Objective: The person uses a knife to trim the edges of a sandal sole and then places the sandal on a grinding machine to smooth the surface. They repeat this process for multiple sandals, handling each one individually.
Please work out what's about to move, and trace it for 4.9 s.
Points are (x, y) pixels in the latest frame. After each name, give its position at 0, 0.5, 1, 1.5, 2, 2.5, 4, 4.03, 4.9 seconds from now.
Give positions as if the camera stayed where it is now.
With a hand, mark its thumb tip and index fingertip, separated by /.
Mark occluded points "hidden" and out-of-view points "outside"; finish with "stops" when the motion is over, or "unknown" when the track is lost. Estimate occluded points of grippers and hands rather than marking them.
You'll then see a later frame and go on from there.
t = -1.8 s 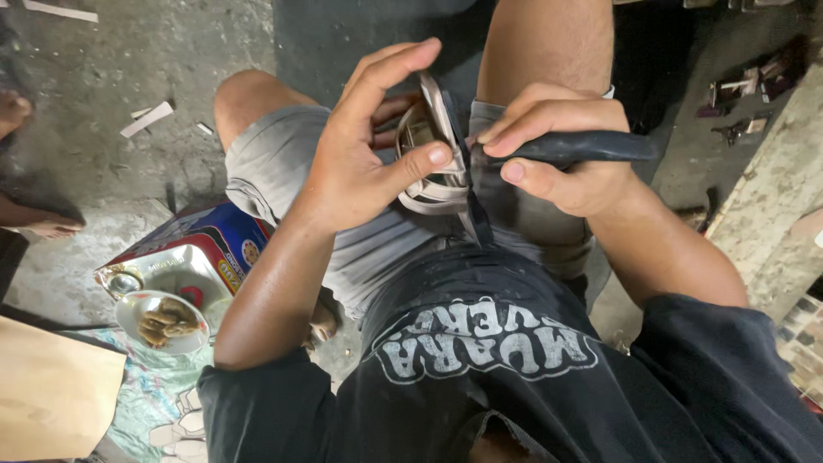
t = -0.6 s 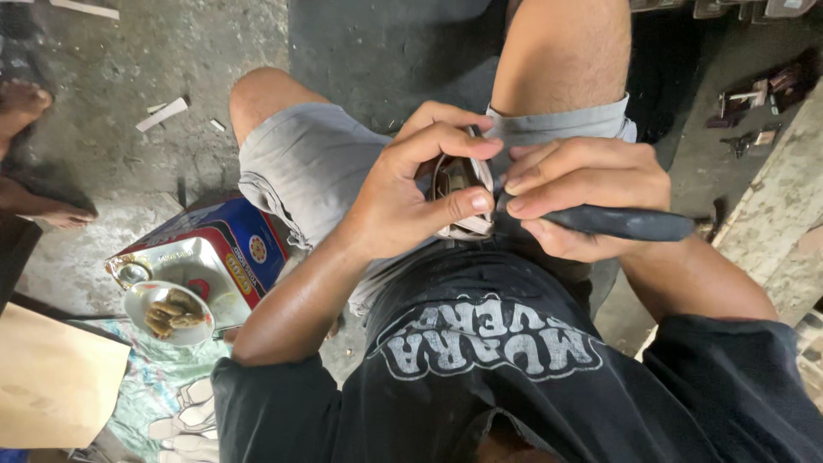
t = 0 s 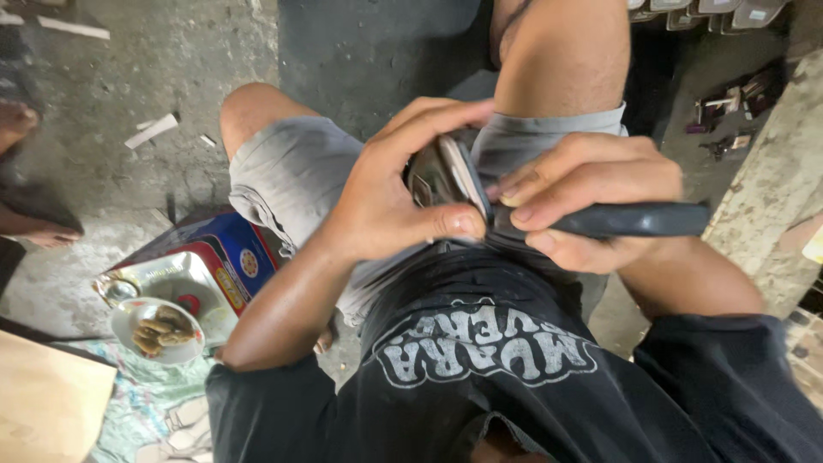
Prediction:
beige strappy sandal with black sole: hidden (432, 191) (433, 193) (413, 129) (423, 134) (438, 129) (476, 122) (477, 124) (542, 137)
black-handled hammer: (604, 220) (535, 239) (537, 240) (536, 236) (544, 244) (550, 229) (550, 240) (549, 240) (564, 232)
left hand: (474, 221)/(478, 125) (452, 263)/(471, 198) (456, 258)/(469, 215) (461, 211)/(393, 126) (457, 250)/(437, 150) (459, 238)/(438, 154) (455, 238)/(424, 102) (459, 240)/(429, 107) (462, 225)/(455, 146)
right hand: (532, 228)/(527, 209) (487, 252)/(481, 242) (486, 253)/(480, 243) (471, 224)/(477, 190) (498, 250)/(492, 238) (501, 238)/(495, 227) (505, 251)/(497, 238) (505, 252)/(496, 239) (514, 241)/(508, 229)

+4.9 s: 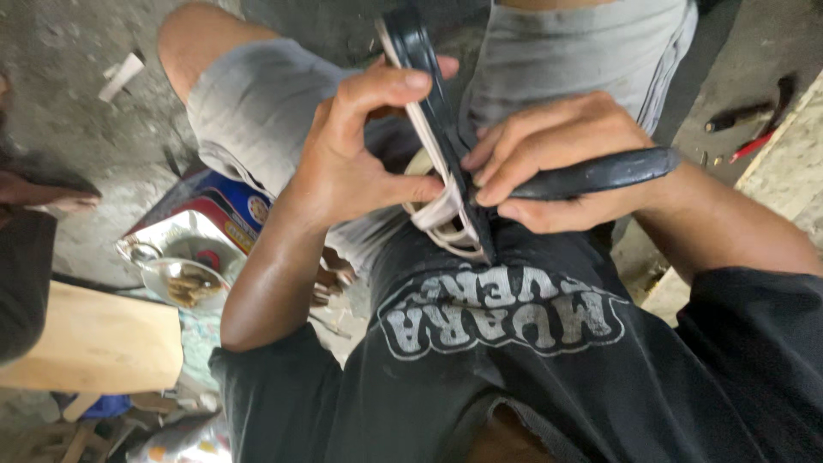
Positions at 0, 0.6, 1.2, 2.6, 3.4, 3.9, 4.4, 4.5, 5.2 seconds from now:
beige strappy sandal with black sole: (437, 141) (452, 161) (438, 42) outside outside stops
black-handled hammer: (579, 177) (590, 184) (554, 165) stops
left hand: (444, 191)/(411, 99) (455, 208)/(442, 125) (469, 51)/outside outside outside outside outside outside outside
right hand: (505, 209)/(495, 195) (514, 212)/(497, 195) (509, 219)/(523, 135) outside outside unknown

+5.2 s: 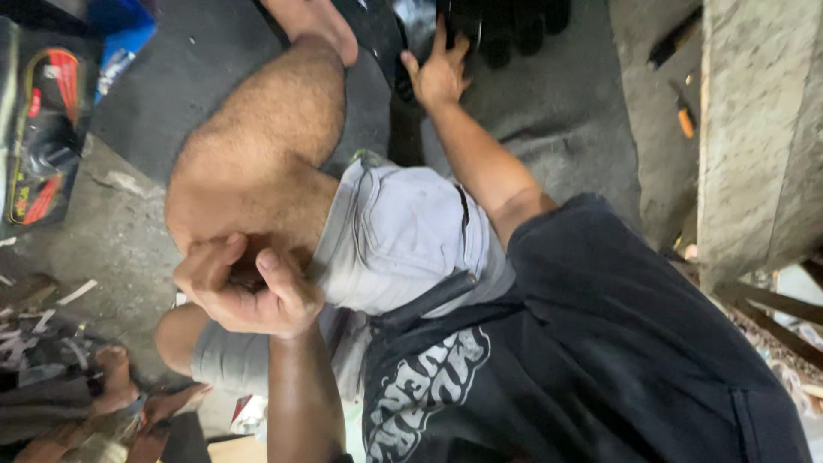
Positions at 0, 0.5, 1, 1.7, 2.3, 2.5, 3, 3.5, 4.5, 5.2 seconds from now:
stack of black rubber soles: (405, 45) (395, 36) (364, 36) (298, 110) (266, 437) (228, 436) outside hidden hidden hidden
left hand: (266, 249)/(239, 242) (259, 250)/(234, 244) (240, 257)/(218, 251) (277, 408)/outside (274, 408)/(212, 426) (214, 419)/(145, 445) outside outside outside outside/(4, 341)
right hand: (402, 47)/(442, 6) (396, 59)/(448, 4) (364, 73)/(377, 45) (395, 159)/(371, 107) (331, 380)/(210, 401) (302, 363)/(197, 337) outside (253, 26)/(253, 11) (497, 63)/(509, 61) (481, 67)/(498, 34)

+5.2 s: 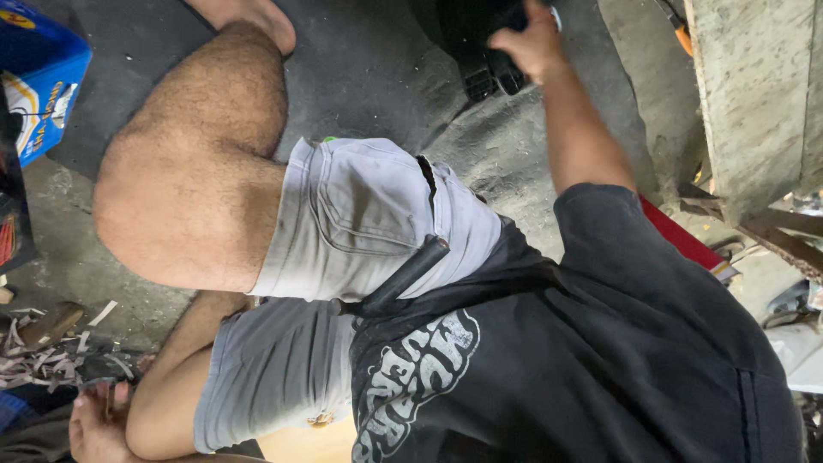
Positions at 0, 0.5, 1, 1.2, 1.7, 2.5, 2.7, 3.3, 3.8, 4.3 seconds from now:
black rubber sole: hidden hidden hidden hidden hidden hidden hidden (463, 46) outside outside
pair of black rubber soles: (514, 19) (440, 36) hidden hidden hidden hidden hidden hidden hidden hidden
pair of black rubber soles: (495, 67) (495, 67) (495, 67) (495, 67) (468, 59) (475, 44) (473, 23) outside outside hidden
left hand: (68, 389)/(75, 376) (72, 389)/(84, 377) (64, 384)/(68, 373) (62, 383)/(68, 372) (64, 390)/(63, 373) (100, 391)/(93, 381) (107, 389)/(100, 379) (117, 388)/(108, 380) (143, 401)/(134, 394) unknown
right hand: (493, 41)/outside (428, 70)/(446, 15) unknown

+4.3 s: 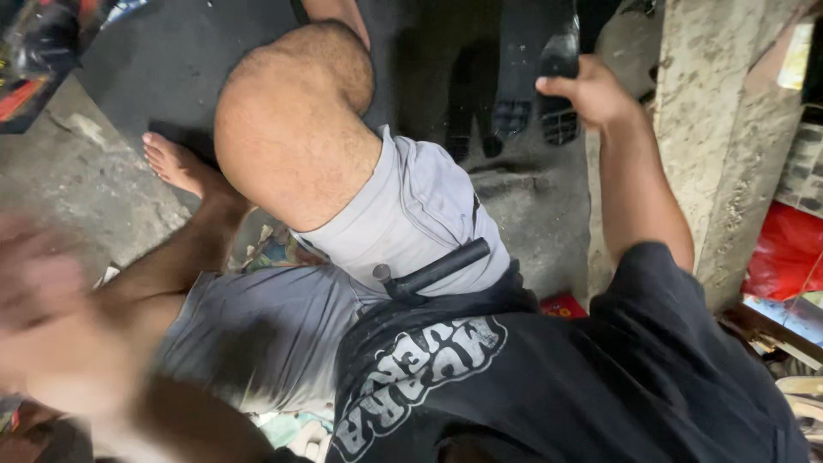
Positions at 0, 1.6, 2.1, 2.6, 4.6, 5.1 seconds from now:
black rubber sole: hidden hidden hidden outside outside (391, 101)
black rubber sole: (538, 64) hidden hidden outside stops
right hand: (539, 87)/(548, 65) (463, 15)/outside (139, 117)/(73, 45) outside unknown

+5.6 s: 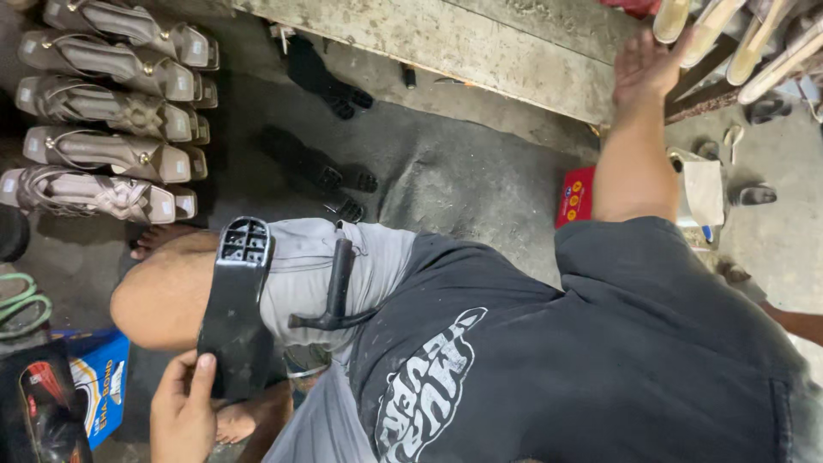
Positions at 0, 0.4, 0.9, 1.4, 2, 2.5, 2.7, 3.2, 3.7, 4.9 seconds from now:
black rubber sole: (237, 309) (243, 294) (243, 294) (243, 294) (243, 294) (243, 294) (243, 294) (289, 318) (269, 253) outside
lilac sandal upper with tan insole: (707, 28) (209, 123) outside outside outside outside outside outside outside outside
left hand: (201, 359)/(208, 355) (176, 329)/(29, 360) outside (84, 407)/(19, 423) (82, 410)/(19, 424) outside outside outside outside outside
right hand: (703, 15)/(659, 17) (334, 80)/(331, 82) outside outside outside outside (84, 363)/(90, 374) (278, 323)/(254, 309) (216, 282)/(236, 275) outside

